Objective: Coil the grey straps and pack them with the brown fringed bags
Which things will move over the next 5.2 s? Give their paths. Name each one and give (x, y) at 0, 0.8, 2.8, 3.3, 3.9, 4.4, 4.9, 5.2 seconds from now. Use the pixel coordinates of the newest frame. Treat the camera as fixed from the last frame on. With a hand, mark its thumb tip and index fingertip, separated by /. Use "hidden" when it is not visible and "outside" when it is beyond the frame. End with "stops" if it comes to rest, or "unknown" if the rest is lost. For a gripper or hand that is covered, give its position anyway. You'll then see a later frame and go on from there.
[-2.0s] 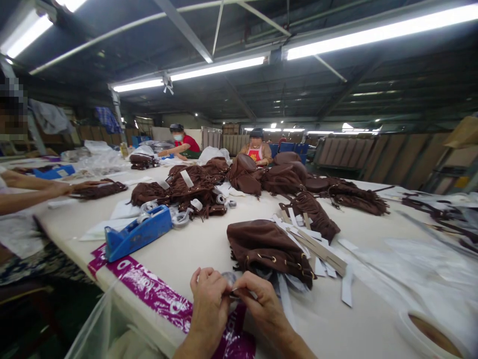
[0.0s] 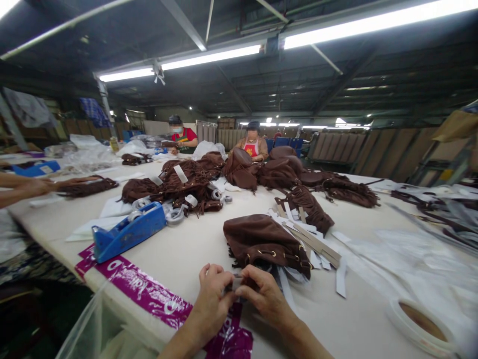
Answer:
grey plastic-sleeved strap: (235, 284) (237, 279) hidden hidden (328, 314) (321, 312) (318, 311) (321, 315)
white paper strip: (235, 294) (239, 292) hidden hidden (323, 312) (317, 317) (313, 311) (316, 317)
left hand: (232, 294)/(234, 297) (237, 287)/(238, 288) unknown

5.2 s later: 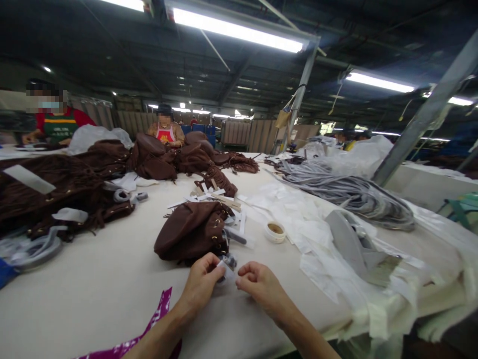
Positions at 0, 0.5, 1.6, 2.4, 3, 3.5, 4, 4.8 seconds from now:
grey plastic-sleeved strap: (228, 265) (227, 272) (227, 274) (226, 281) (223, 284) (223, 278) (181, 279) (112, 280)
brown fringed bag: (192, 231) (192, 231) (192, 231) (192, 231) (192, 231) (192, 231) (192, 231) (187, 222)
white paper strip: (225, 269) (224, 274) (223, 277) (227, 277) (221, 282) hidden hidden hidden
left hand: (226, 266)/(222, 273) (228, 268)/(220, 275) (227, 281)/(222, 283) (218, 282)/(221, 286) (216, 281)/(217, 285) (210, 312)/(219, 289) (218, 291)/(222, 256) (152, 272)/(169, 243)
right hand: (239, 284)/(239, 278) (229, 281)/(237, 275) (235, 274)/(235, 281) (238, 279)/(241, 288) (229, 281)/(231, 292) (215, 284)/(220, 301) (235, 297)/(231, 299) (194, 256)/(191, 249)

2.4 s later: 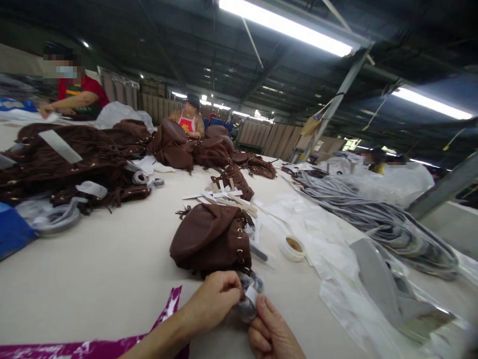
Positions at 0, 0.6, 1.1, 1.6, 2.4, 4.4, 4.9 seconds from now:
grey plastic-sleeved strap: (249, 297) (249, 305) (248, 296) (203, 284) (133, 264) stops
grey plastic-sleeved strap: (258, 253) (258, 253) (258, 253) (258, 253) hidden hidden (238, 287)
brown fringed bag: (211, 239) (211, 239) (211, 239) (211, 239) (208, 219) (195, 216) (195, 219)
white paper strip: (251, 294) (247, 301) hidden hidden hidden (139, 256) (139, 256)
left hand: (238, 296)/(239, 299) (237, 294)/(236, 298) (221, 324)/(231, 299) (239, 307)/(243, 266) (165, 265)/(185, 237) (204, 243)/(224, 235) (213, 246)/(225, 240)
right hand: (261, 297)/(258, 305) (252, 299)/(248, 308) (235, 297)/(235, 315) (253, 315)/(248, 316) (210, 256)/(206, 248) unknown

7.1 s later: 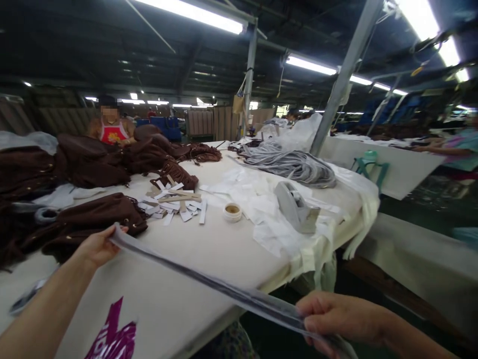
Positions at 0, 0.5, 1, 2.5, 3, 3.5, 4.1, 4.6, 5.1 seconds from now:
grey plastic-sleeved strap: (224, 287) (224, 310) (164, 273) (119, 311) (115, 296) (120, 294) (101, 302) (103, 294) (116, 285)
right hand: (302, 327)/(308, 343) (279, 285)/(276, 298) (185, 279)/(196, 275) (213, 246)/(210, 252) (207, 255)/(210, 259) (221, 256)/(216, 262) (209, 266)/(205, 274) (220, 264)/(212, 277) (221, 264)/(213, 277)

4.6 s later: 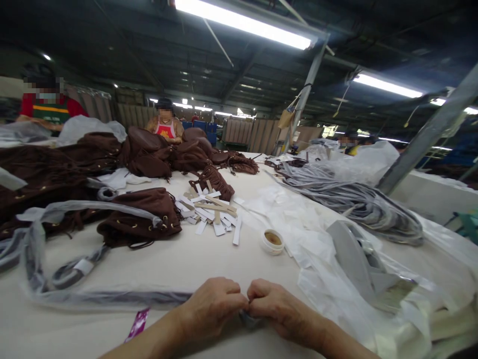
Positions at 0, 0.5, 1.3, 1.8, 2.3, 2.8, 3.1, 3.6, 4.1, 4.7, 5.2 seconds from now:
grey plastic-sleeved strap: (138, 298) (152, 294) (153, 313) (254, 294) (163, 307) (161, 306) (165, 315) (160, 305) (257, 278) (162, 295) (181, 298)
left hand: (237, 307)/(240, 315) (243, 312)/(251, 321) (248, 319)/(256, 318) (249, 313)/(252, 316) (244, 305)/(249, 309) (250, 309)/(255, 309) (255, 308)/(262, 310) (251, 310)/(253, 311) (254, 297)/(262, 300) (256, 295)/(264, 303) (278, 305)/(287, 303)
right hand: (266, 313)/(253, 328) (267, 314)/(256, 329) (268, 320)/(265, 328) (263, 310)/(254, 308) (264, 305)/(261, 307) (264, 316)/(263, 311) (259, 307)/(259, 309) (265, 303)/(264, 307) (266, 296)/(262, 296) (263, 292)/(263, 300) (277, 301)/(265, 296)

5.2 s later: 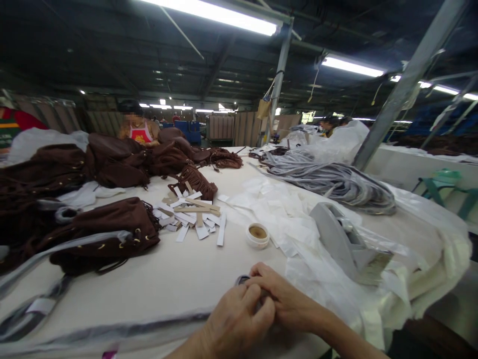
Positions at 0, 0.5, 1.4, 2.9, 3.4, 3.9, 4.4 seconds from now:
grey plastic-sleeved strap: (149, 328) (144, 336) outside (178, 322) (167, 332) (153, 344) (147, 333)
left hand: (261, 309)/(271, 304) (238, 304)/(252, 299) (241, 343)/(248, 345) (254, 312)/(254, 321) (246, 317)/(257, 327) (230, 307)/(238, 312) (237, 308)/(239, 314)
right hand: (260, 304)/(248, 301) (248, 312)/(242, 307) (248, 287)/(246, 296) (253, 282)/(249, 287) (240, 281)/(252, 292) (249, 307)/(245, 304) (254, 304)/(254, 313)

